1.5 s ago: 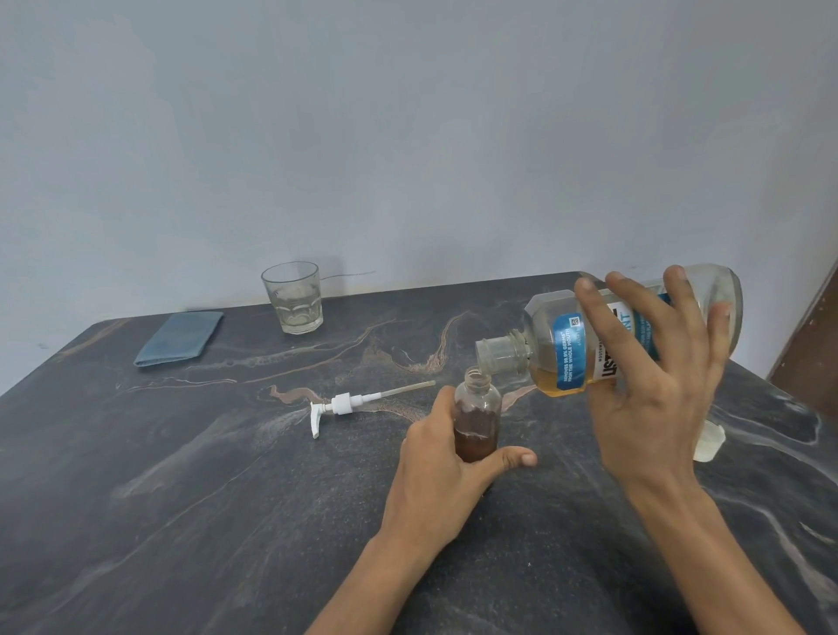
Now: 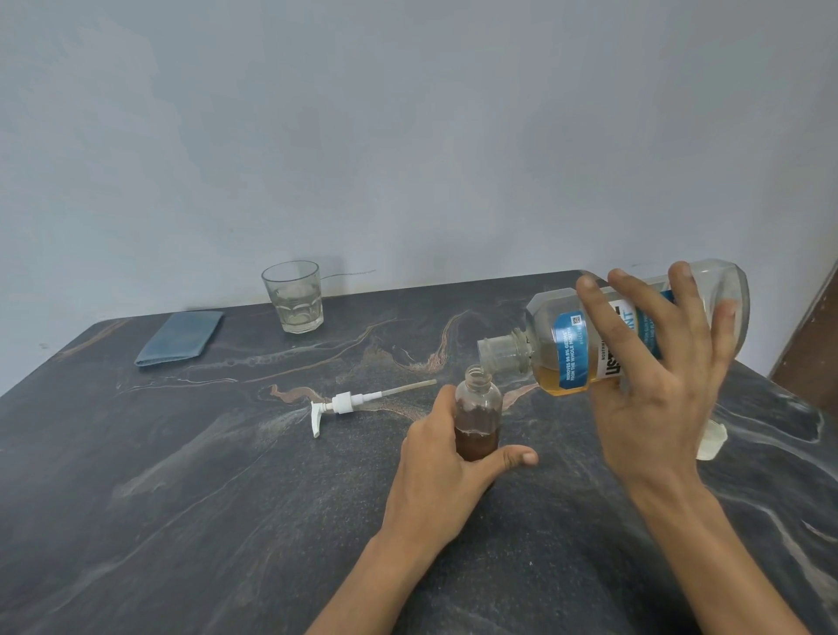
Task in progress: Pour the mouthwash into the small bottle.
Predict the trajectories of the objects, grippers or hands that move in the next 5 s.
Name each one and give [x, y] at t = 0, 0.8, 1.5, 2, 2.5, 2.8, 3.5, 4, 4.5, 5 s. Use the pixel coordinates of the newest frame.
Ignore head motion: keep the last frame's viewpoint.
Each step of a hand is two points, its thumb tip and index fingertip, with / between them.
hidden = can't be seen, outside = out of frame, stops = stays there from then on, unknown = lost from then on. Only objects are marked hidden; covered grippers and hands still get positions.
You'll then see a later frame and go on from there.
left hand: [549, 454]/[486, 415] [547, 452]/[487, 410] [548, 453]/[489, 409] [546, 452]/[489, 411] [548, 454]/[490, 407] [547, 453]/[489, 411] [548, 454]/[490, 405] [548, 453]/[489, 407] [548, 455]/[491, 398] [549, 453]/[490, 401]

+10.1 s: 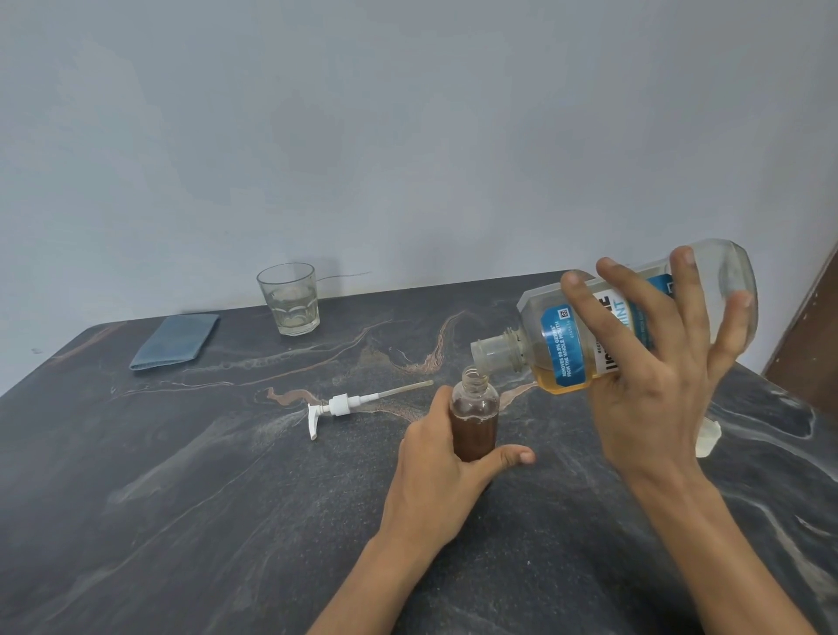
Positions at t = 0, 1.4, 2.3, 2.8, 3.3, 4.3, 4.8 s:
Listerine mouthwash bottle: [617, 318] [617, 314] [618, 313] [617, 311] [611, 322] [581, 354] [587, 364]
right hand: [619, 330]/[589, 257] [619, 331]/[586, 251] [615, 321]/[584, 252] [617, 317]/[583, 250] [593, 333]/[581, 263] [533, 371]/[589, 295] [523, 367]/[611, 309]

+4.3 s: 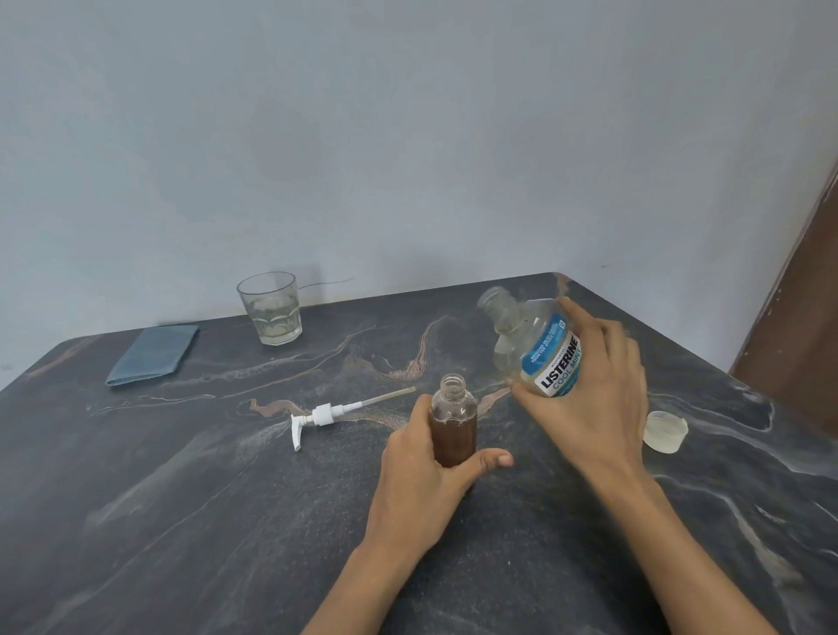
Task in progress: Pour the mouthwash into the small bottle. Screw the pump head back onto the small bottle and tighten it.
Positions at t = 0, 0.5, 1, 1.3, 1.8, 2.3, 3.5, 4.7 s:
Listerine mouthwash bottle: [555, 359] [561, 368] [578, 367] [574, 364] [577, 370] [584, 372] stops
small clear bottle: [453, 428] [453, 429] [450, 430] [450, 432] [450, 435] [441, 431] [263, 529] [249, 446]
white pump head with tube: [325, 415] [325, 415] [325, 415] [325, 415] [325, 415] [325, 415] [325, 415] [204, 208]
left hand: [520, 456]/[462, 419] [517, 453]/[460, 423] [510, 452]/[460, 415] [509, 460]/[459, 421] [507, 466]/[451, 414] [498, 453]/[448, 412] [308, 559]/[272, 521] [283, 471]/[248, 438]
right hand: [511, 376]/[562, 302] [501, 373]/[583, 314] [517, 375]/[611, 320] [517, 381]/[610, 330] [521, 396]/[611, 348] [551, 415]/[651, 367] [408, 426]/[389, 407] [199, 232]/[207, 196]

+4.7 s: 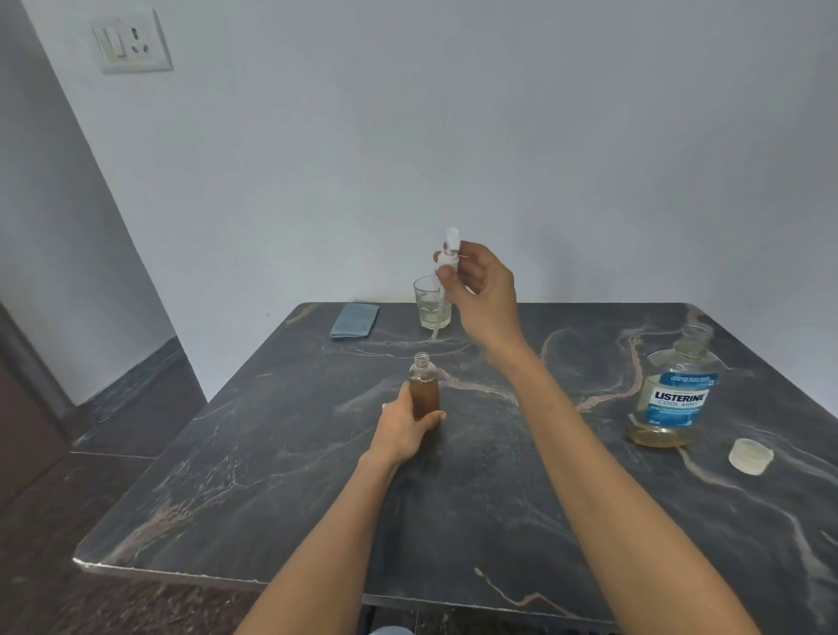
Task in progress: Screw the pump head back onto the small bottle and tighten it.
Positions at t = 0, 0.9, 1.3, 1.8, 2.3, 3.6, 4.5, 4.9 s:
small clear bottle: [424, 390] [429, 392] [449, 393] [452, 395] [454, 396] [454, 391] [488, 380] [508, 380]
white pump head with tube: [449, 259] [421, 349] [447, 349] [450, 351] [451, 353] [457, 351] [491, 321] [515, 331]
left hand: [444, 409]/[422, 386] [443, 411]/[421, 390] [460, 407]/[433, 385] [465, 409]/[446, 395] [466, 409]/[443, 392] [469, 404]/[454, 403] [499, 421]/[479, 379] [437, 404]/[419, 377]
right hand: [441, 269]/[445, 249] [411, 356]/[419, 342] [419, 359]/[459, 355] [447, 360]/[442, 343] [443, 358]/[452, 330] [457, 368]/[469, 339] [465, 379]/[477, 357] [492, 375]/[510, 351]

